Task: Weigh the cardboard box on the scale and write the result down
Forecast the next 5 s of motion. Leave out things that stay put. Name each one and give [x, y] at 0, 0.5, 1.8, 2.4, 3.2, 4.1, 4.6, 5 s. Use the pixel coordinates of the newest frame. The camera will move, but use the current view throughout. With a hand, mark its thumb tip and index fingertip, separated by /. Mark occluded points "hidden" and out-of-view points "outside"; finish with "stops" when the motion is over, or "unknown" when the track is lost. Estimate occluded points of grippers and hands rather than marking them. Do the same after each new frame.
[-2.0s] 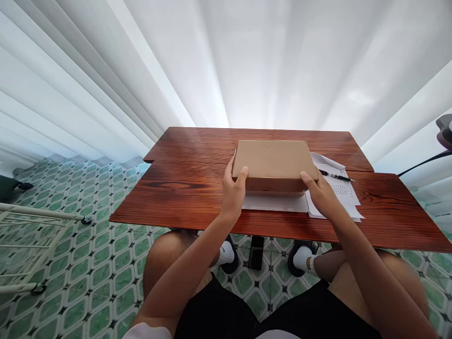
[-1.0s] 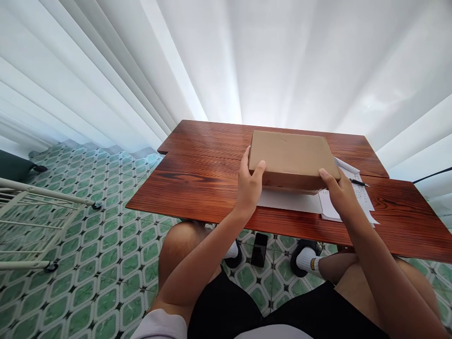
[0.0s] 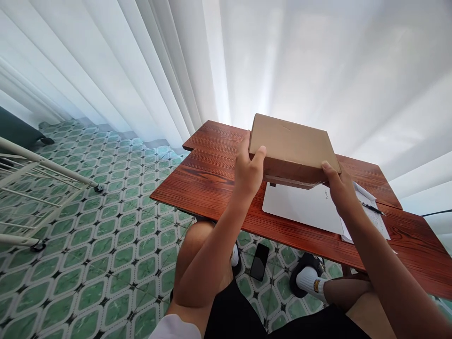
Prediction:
brown cardboard box: [293, 151] [253, 143] [241, 162] [241, 165] [232, 162] stops
left hand: [262, 146]/[256, 129] [220, 137]/[214, 120] [222, 153]/[208, 155] [221, 145]/[226, 122] [330, 208]/[346, 202] [339, 247]/[349, 255] [383, 259]/[390, 262] [401, 251]/[395, 251]
right hand: [324, 163]/[317, 159] [278, 151]/[277, 150] [257, 167]/[257, 164] [257, 174]/[263, 161] [329, 210]/[327, 218] [322, 225]/[321, 232] [361, 201]/[353, 205] [382, 206]/[380, 202]

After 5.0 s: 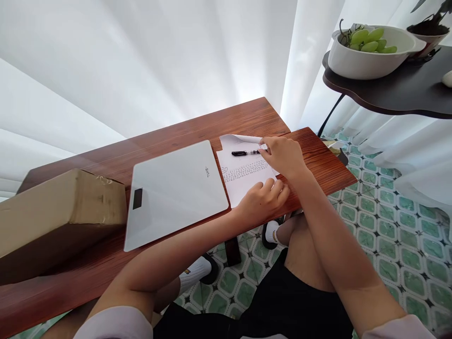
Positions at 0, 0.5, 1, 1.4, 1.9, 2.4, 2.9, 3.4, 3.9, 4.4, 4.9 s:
black pen: [249, 153] [251, 152] [255, 138] [285, 164] [293, 148] [290, 149] [289, 148] [291, 147] [289, 148] [288, 147] [286, 152]
right hand: [261, 149]/[261, 144] [265, 153]/[265, 147] [266, 150]/[269, 147] [271, 154]/[273, 153] [264, 158]/[276, 162] [265, 157]/[274, 163] [266, 157]/[275, 163] [267, 155]/[278, 162] [267, 156]/[277, 162] [268, 157]/[278, 162] [265, 145]/[271, 148]

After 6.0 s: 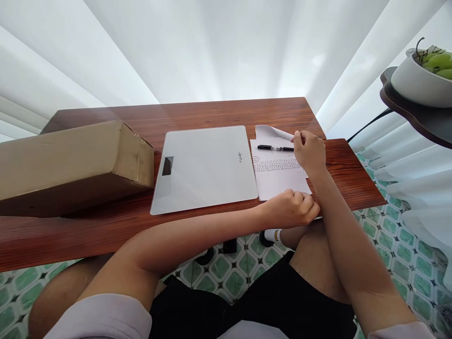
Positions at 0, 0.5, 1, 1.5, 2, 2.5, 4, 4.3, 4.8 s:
brown cardboard box: [79, 167] [79, 167] [79, 167] [79, 167] [79, 167] [79, 167] [84, 168] [79, 164] [50, 154]
left hand: [307, 204]/[303, 205] [256, 210]/[256, 205] [185, 201]/[191, 194] [157, 202]/[166, 191] [55, 180]/[69, 167] outside [9, 177]/outside outside outside
right hand: [297, 133]/[292, 143] [290, 128]/[283, 147] [277, 139]/[274, 154] [274, 152]/[271, 160] [213, 153]/[219, 158] [114, 162]/[120, 147] [110, 182]/[101, 150] [111, 180]/[104, 149] [105, 175]/[102, 139]

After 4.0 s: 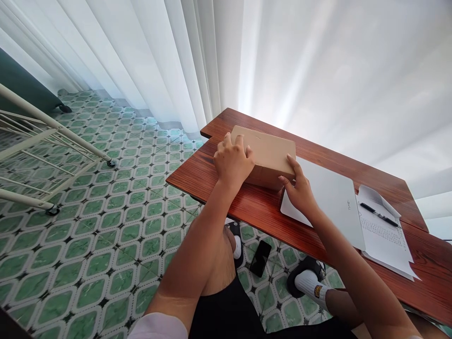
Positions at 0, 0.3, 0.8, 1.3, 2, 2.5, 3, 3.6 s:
brown cardboard box: [261, 157] [263, 155] [274, 148] [299, 145] [341, 159] [362, 175] [362, 187] [357, 191]
left hand: [247, 149]/[243, 137] [247, 146]/[245, 133] [248, 144]/[251, 125] [272, 159]/[271, 130] [306, 177]/[303, 147] [318, 184]/[327, 166] [320, 189]/[329, 176] [318, 189]/[328, 179]
right hand: [281, 177]/[287, 155] [284, 176]/[289, 156] [294, 175]/[302, 154] [321, 182]/[333, 162] [363, 202]/[377, 182] [391, 216]/[400, 197] [395, 221]/[402, 205] [389, 222]/[396, 206]

